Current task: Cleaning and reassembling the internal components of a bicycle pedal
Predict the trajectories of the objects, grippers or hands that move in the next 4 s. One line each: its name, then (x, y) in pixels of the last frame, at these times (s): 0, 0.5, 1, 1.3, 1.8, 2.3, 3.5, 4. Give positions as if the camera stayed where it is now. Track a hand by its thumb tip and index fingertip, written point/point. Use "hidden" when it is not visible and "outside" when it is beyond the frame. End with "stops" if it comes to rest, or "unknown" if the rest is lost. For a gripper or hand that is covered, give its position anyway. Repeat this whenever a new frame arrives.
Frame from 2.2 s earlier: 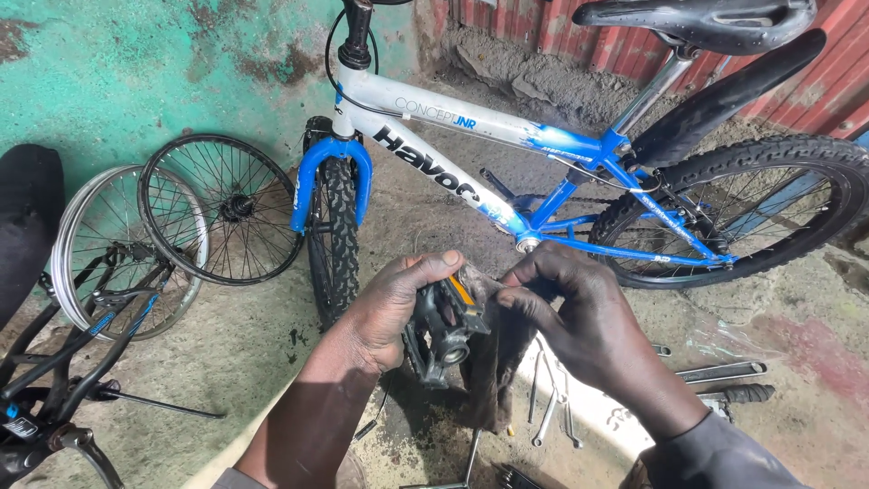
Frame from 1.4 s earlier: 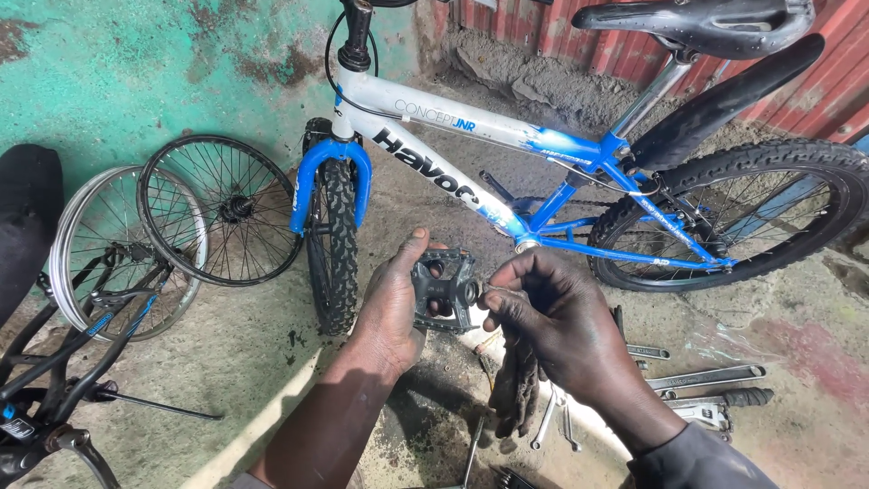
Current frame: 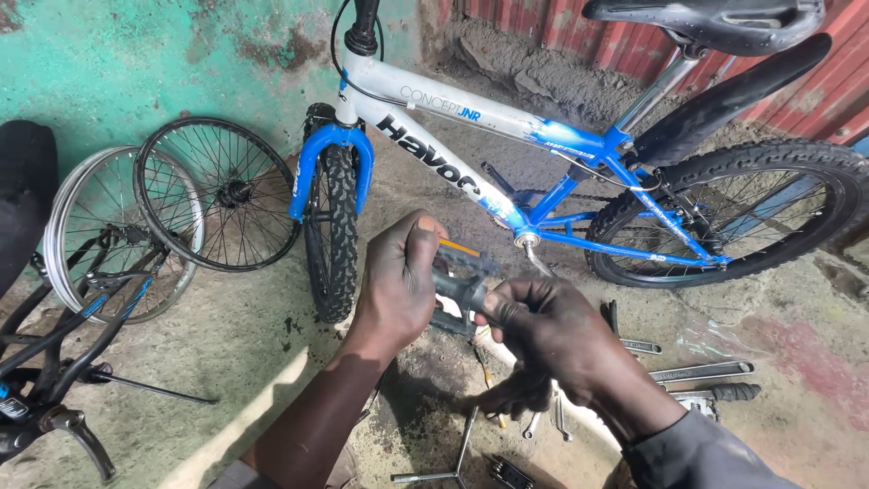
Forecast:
black bicycle pedal with orange reflectors: (456, 288) (471, 291) (461, 306) (457, 290) (428, 272) (453, 285) (466, 295) (455, 343)
dark dirty cleaning rag: (516, 387) (504, 406) (493, 307) (501, 393) (511, 409) (513, 335) (498, 358) (494, 377)
left hand: (422, 228)/(437, 257) (420, 255)/(471, 233) (444, 248)/(436, 282) (432, 232)/(442, 262) (393, 219)/(417, 240) (429, 223)/(447, 257) (441, 231)/(453, 267) (468, 282)/(442, 329)
right hand: (477, 300)/(487, 327) (510, 293)/(511, 301) (486, 299)/(506, 313) (468, 313)/(474, 339) (504, 315)/(496, 321) (504, 290)/(499, 284) (497, 292)/(499, 299) (481, 343)/(470, 330)

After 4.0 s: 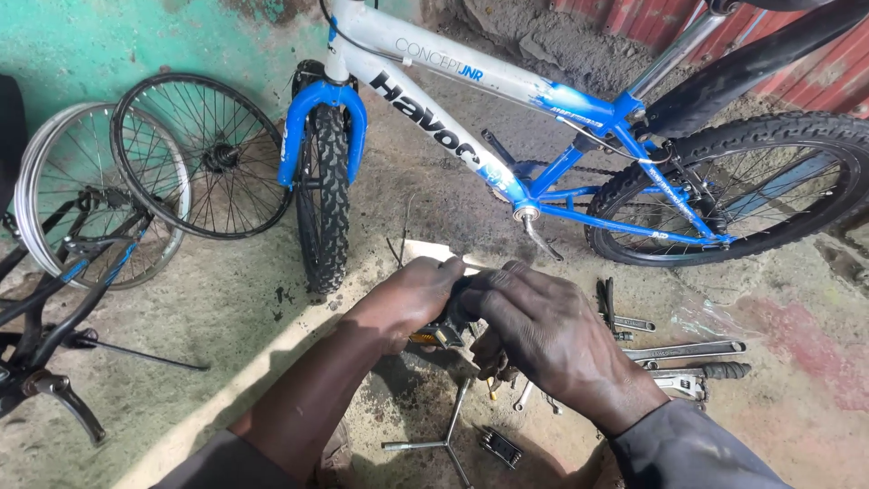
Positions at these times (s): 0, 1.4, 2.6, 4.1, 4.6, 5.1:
black bicycle pedal with orange reflectors: (451, 318) (434, 240) (436, 251) (456, 274) (448, 260) (472, 261)
dark dirty cleaning rag: (492, 356) (496, 336) (526, 359) (485, 298) (476, 367) (480, 349)
left hand: (466, 255)/(437, 303) (401, 180)/(413, 222) (418, 195)/(429, 207) (439, 206)/(440, 246) (440, 192)/(432, 223) (477, 215)/(449, 230)
right hand: (478, 319)/(467, 306) (478, 267)/(481, 254) (499, 278)/(494, 277) (477, 293)/(482, 297) (463, 280)/(475, 293) (466, 282)/(473, 295)

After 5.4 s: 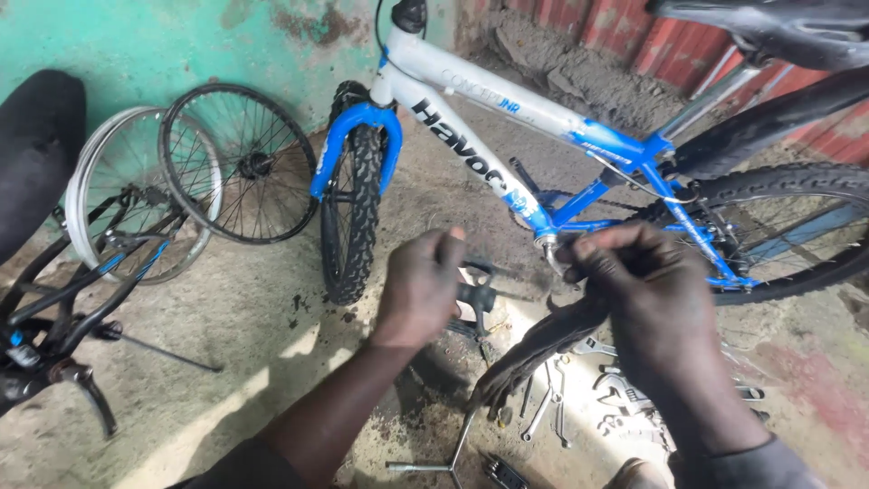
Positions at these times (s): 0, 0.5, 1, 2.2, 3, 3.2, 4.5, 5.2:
black bicycle pedal with orange reflectors: (468, 296) (477, 293) (466, 302) (471, 273) (489, 260) (489, 260) (459, 266) (485, 275)
dark dirty cleaning rag: (540, 340) (543, 355) (491, 362) (507, 379) (511, 385) (512, 386) (501, 365) (497, 354)
left hand: (461, 238)/(476, 257) (469, 228)/(477, 245) (461, 236)/(459, 265) (460, 215)/(458, 249) (492, 257)/(472, 263) (484, 246)/(469, 250) (411, 244)/(448, 243) (466, 256)/(499, 236)
right hand: (575, 246)/(581, 250) (522, 275)/(522, 275) (508, 295)/(502, 299) (502, 326)/(508, 318) (490, 312)/(487, 330) (513, 322)/(504, 332) (523, 273)/(510, 280) (498, 308)/(497, 313)

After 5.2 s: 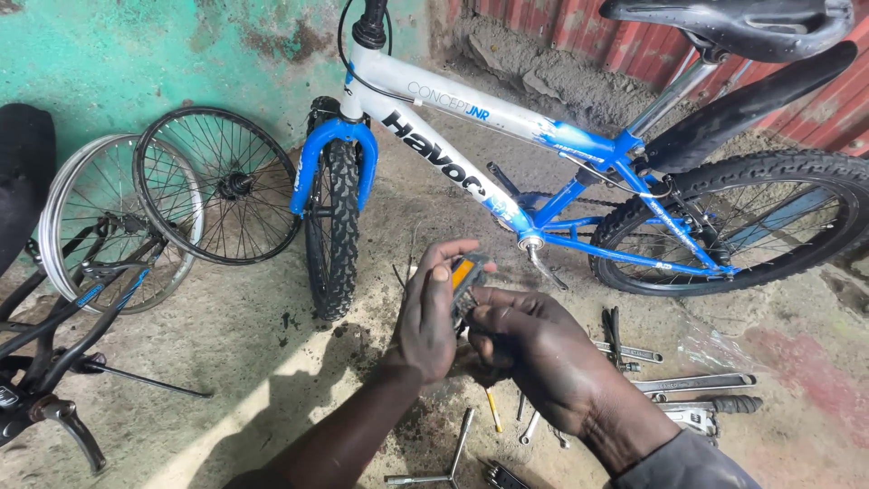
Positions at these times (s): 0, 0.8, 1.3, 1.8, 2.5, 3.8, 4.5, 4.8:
black bicycle pedal with orange reflectors: (463, 285) (452, 290) (443, 287) (438, 283) (444, 276) (451, 284) (473, 323) (476, 330)
dark dirty cleaning rag: (478, 364) (528, 362) (498, 357) (521, 371) (504, 348) (482, 355) (505, 322) (516, 273)
left hand: (441, 267)/(475, 244) (424, 237)/(448, 239) (420, 240)/(427, 240) (421, 249)/(421, 233) (414, 231)/(415, 242) (436, 234)/(425, 253) (499, 266)/(494, 278) (510, 264)/(493, 273)
right hand: (477, 317)/(475, 323) (491, 300)/(492, 304) (497, 296)/(498, 297) (493, 306)/(497, 308) (487, 292)/(483, 295) (495, 277)/(489, 276) (528, 249)/(526, 247) (503, 270)/(498, 258)

